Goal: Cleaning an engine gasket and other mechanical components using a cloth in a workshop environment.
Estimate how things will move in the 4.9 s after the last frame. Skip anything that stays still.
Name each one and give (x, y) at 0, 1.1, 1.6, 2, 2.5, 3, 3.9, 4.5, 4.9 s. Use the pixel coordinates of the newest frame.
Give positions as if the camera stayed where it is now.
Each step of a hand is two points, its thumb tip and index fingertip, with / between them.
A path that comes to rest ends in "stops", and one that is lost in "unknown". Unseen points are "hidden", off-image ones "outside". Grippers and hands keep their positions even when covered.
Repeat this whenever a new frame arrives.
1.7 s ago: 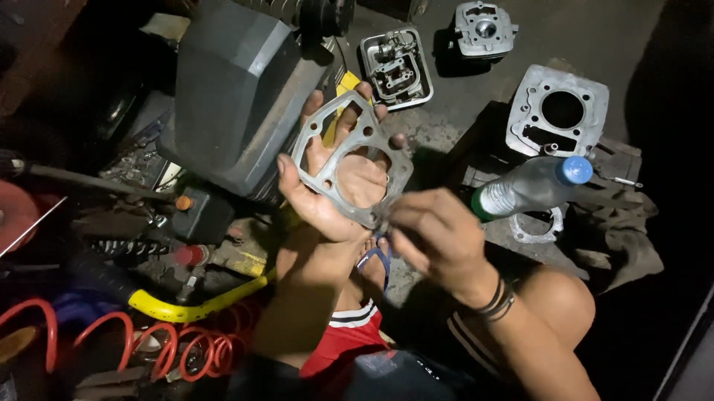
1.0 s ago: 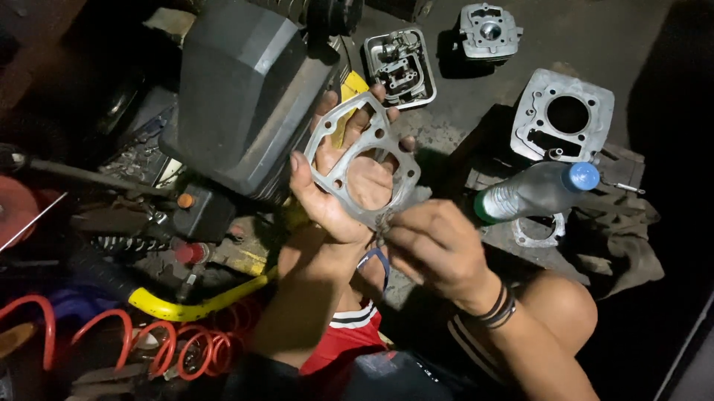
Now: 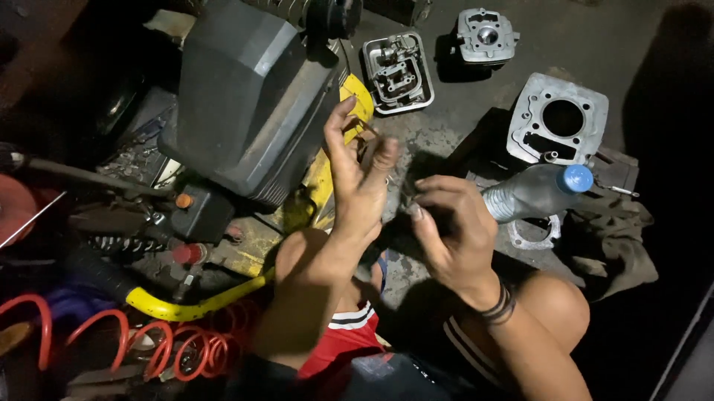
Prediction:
metal cylinder head gasket: (377, 167) (408, 184) (403, 184) (411, 190) (409, 187) (390, 173) (366, 169) (406, 182) (414, 184)
small grey cleaning cloth: (411, 203) (431, 167) (424, 177) (411, 179) (408, 211) (381, 233) (419, 202) (438, 159) (432, 160)
left hand: (393, 138)/(353, 99) (374, 177)/(425, 112) (360, 160)/(416, 102) (362, 163)/(437, 114) (368, 163)/(441, 114) (328, 137)/(401, 91) (283, 170)/(325, 100) (346, 183)/(405, 114) (363, 193)/(435, 136)
right hand: (422, 207)/(422, 198) (431, 178)/(437, 165) (435, 190)/(431, 173) (423, 194)/(425, 176) (411, 203)/(413, 191) (398, 254)/(389, 236) (419, 208)/(421, 196) (447, 172)/(453, 160) (438, 170)/(445, 159)

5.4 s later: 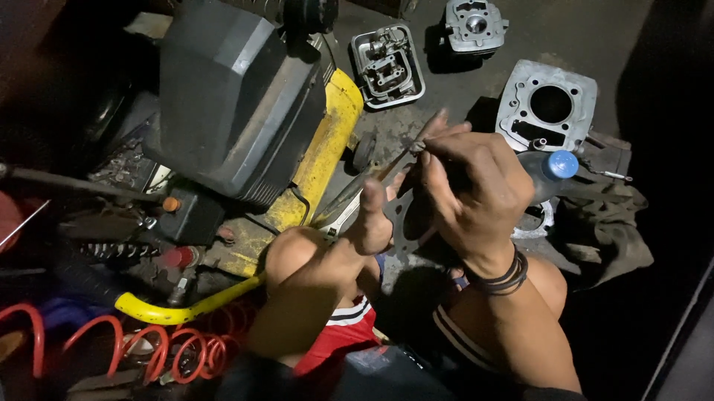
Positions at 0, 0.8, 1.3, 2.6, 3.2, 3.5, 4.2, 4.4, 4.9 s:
metal cylinder head gasket: (399, 178) (399, 167) (399, 170) (398, 180) (399, 175) (399, 178) (390, 184) (390, 183) (391, 190)
small grey cleaning cloth: (417, 148) (408, 165) (412, 163) (430, 141) (419, 150) (423, 149) (429, 144) (428, 141) (436, 166)
left hand: (364, 185)/(421, 152) (386, 173)/(450, 133) (388, 171)/(447, 130) (367, 176)/(405, 114) (379, 187)/(416, 137) (377, 182)/(420, 135) (338, 139)/(395, 115) (339, 141)/(397, 120) (343, 124)/(399, 116)
right hand: (428, 154)/(437, 144) (415, 173)/(422, 159) (414, 174)/(422, 157) (439, 146)/(445, 133) (429, 154)/(428, 142) (434, 147)/(433, 138) (437, 141)/(435, 136) (436, 140)/(435, 138) (440, 166)/(443, 158)

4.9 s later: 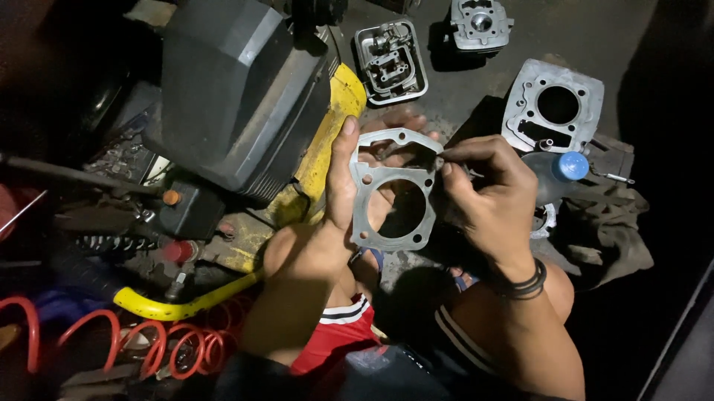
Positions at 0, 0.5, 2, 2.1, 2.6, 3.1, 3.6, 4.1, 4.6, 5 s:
metal cylinder head gasket: (395, 187) (398, 190) (415, 164) (420, 160) (401, 177) (403, 168) (418, 163) (398, 153) (361, 106) (402, 93)
small grey cleaning cloth: (441, 164) (450, 176) (426, 141) (435, 127) (412, 155) (432, 156) (438, 177) (444, 198) (430, 193) (389, 184)
left hand: (348, 118)/(404, 112) (356, 122)/(375, 134) (408, 175)/(426, 151) (410, 177)/(430, 152) (410, 185)/(423, 156) (369, 146)/(412, 139) (384, 221)/(412, 137) (305, 195)/(384, 119) (325, 134)/(301, 74) (317, 191)/(374, 89)
right hand: (445, 164)/(448, 156) (444, 182)/(457, 146) (434, 137)/(436, 130) (441, 132)/(443, 128) (421, 161)/(418, 153) (444, 162)/(442, 154) (400, 207)/(395, 204) (448, 193)/(446, 188) (450, 195)/(448, 179) (390, 208)/(388, 195)

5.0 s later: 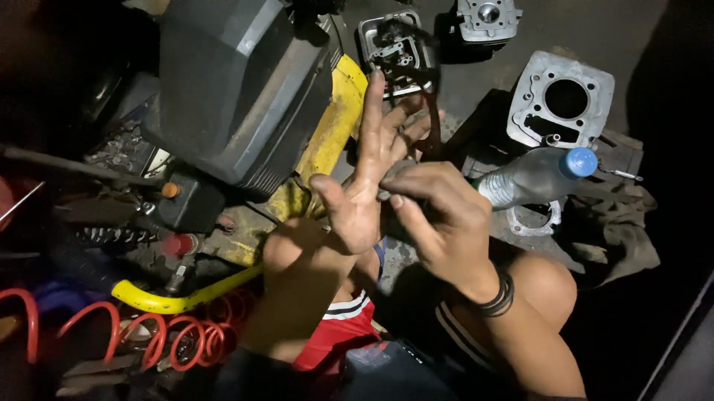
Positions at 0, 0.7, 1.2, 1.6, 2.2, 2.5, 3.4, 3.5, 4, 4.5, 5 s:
metal cylinder head gasket: (407, 84) (406, 92) (441, 94) (490, 99) (535, 115) (549, 106) (440, 87) (426, 82) (374, 67) (419, 85) (464, 117)
small grey cleaning cloth: (393, 178) (396, 266) (439, 190) (450, 177) (451, 205) (469, 195) (441, 186) (413, 190) (408, 193) (478, 150) (455, 173)
left hand: (318, 185)/(378, 79) (356, 207)/(392, 96) (467, 257)/(452, 174) (466, 213)/(420, 113) (424, 221)/(392, 216) (408, 185)/(428, 180) (414, 154)/(425, 153) (408, 152)/(413, 149) (365, 142)/(373, 131) (407, 157)/(411, 147) (427, 177)/(430, 171)
right hand: (394, 202)/(391, 189) (399, 254)/(400, 246) (462, 165)/(472, 142) (479, 140)/(469, 135) (533, 162)/(516, 159) (540, 153)/(522, 152) (479, 153)/(461, 143) (433, 181)/(431, 159) (441, 210)/(438, 213) (501, 170)/(481, 150) (449, 164)/(457, 171)

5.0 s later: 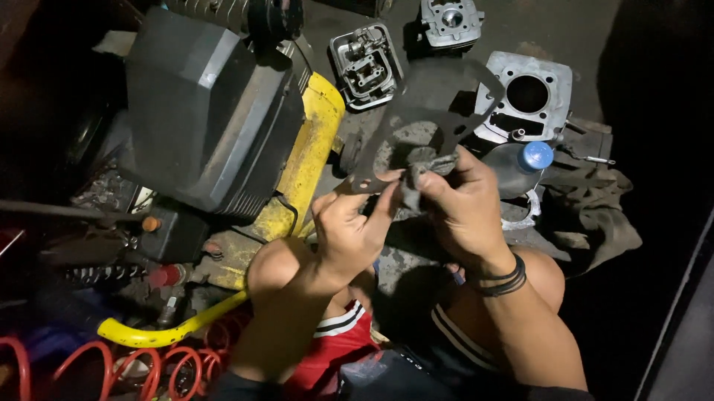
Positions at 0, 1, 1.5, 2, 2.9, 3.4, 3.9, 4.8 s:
metal cylinder head gasket: (426, 125) (413, 127) (411, 122) (413, 125) (550, 159) (628, 181) (594, 178) (592, 160)
small grey cleaning cloth: (426, 178) (437, 152) (427, 161) (441, 156) (590, 199) (588, 240) (592, 236) (623, 260)
left hand: (397, 186)/(399, 180) (398, 186)/(403, 205) (391, 179)/(397, 201) (396, 183)/(401, 209) (530, 227)/(525, 239) (584, 219)/(567, 237) (583, 234)/(566, 254) (584, 230)/(566, 257)
right hand: (419, 171)/(428, 176) (436, 157)/(436, 170) (418, 162)/(429, 164) (442, 143)/(448, 153) (590, 198)/(566, 218) (577, 236)/(589, 227) (615, 224)/(595, 235) (614, 274)/(622, 258)

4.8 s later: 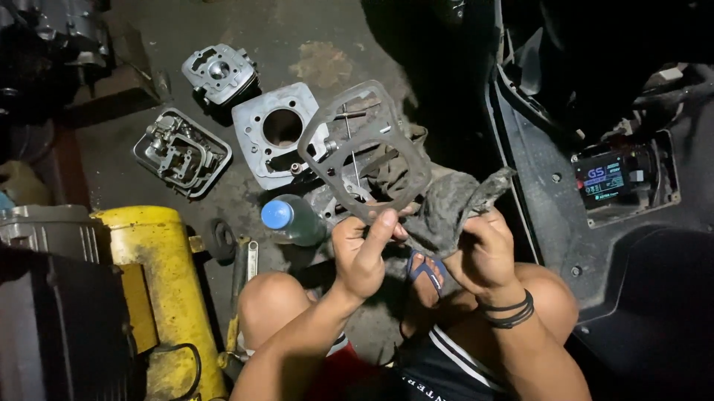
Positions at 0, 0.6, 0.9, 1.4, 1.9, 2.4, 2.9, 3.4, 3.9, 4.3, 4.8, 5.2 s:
metal cylinder head gasket: (364, 150) (413, 166) (411, 169) (411, 165) (402, 164) (408, 167) (417, 163) (420, 160) (416, 169) (412, 172) (405, 169) (409, 164)
small grey cleaning cloth: (455, 205) (446, 231) (458, 221) (431, 217) (460, 209) (470, 208) (453, 213) (442, 216) (450, 212) (447, 201) (436, 206) (435, 203)
left hand: (394, 212)/(405, 239) (411, 225)/(415, 234) (413, 230)/(411, 257) (411, 222)/(389, 258) (412, 219)/(411, 242) (411, 224)/(413, 244) (405, 216)/(413, 222) (412, 222)/(412, 249) (418, 230)/(413, 263) (420, 232)/(412, 265) (415, 228)/(403, 265) (416, 224)/(409, 258)
right hand: (458, 220)/(453, 205) (428, 219)/(420, 209) (438, 223)/(431, 227) (427, 216)/(425, 219) (465, 196)/(445, 220) (457, 217)/(452, 210) (458, 216)/(453, 212) (426, 220)/(444, 209) (445, 208)/(442, 219) (447, 204)/(444, 219) (430, 213)/(436, 210) (430, 206)/(439, 206)

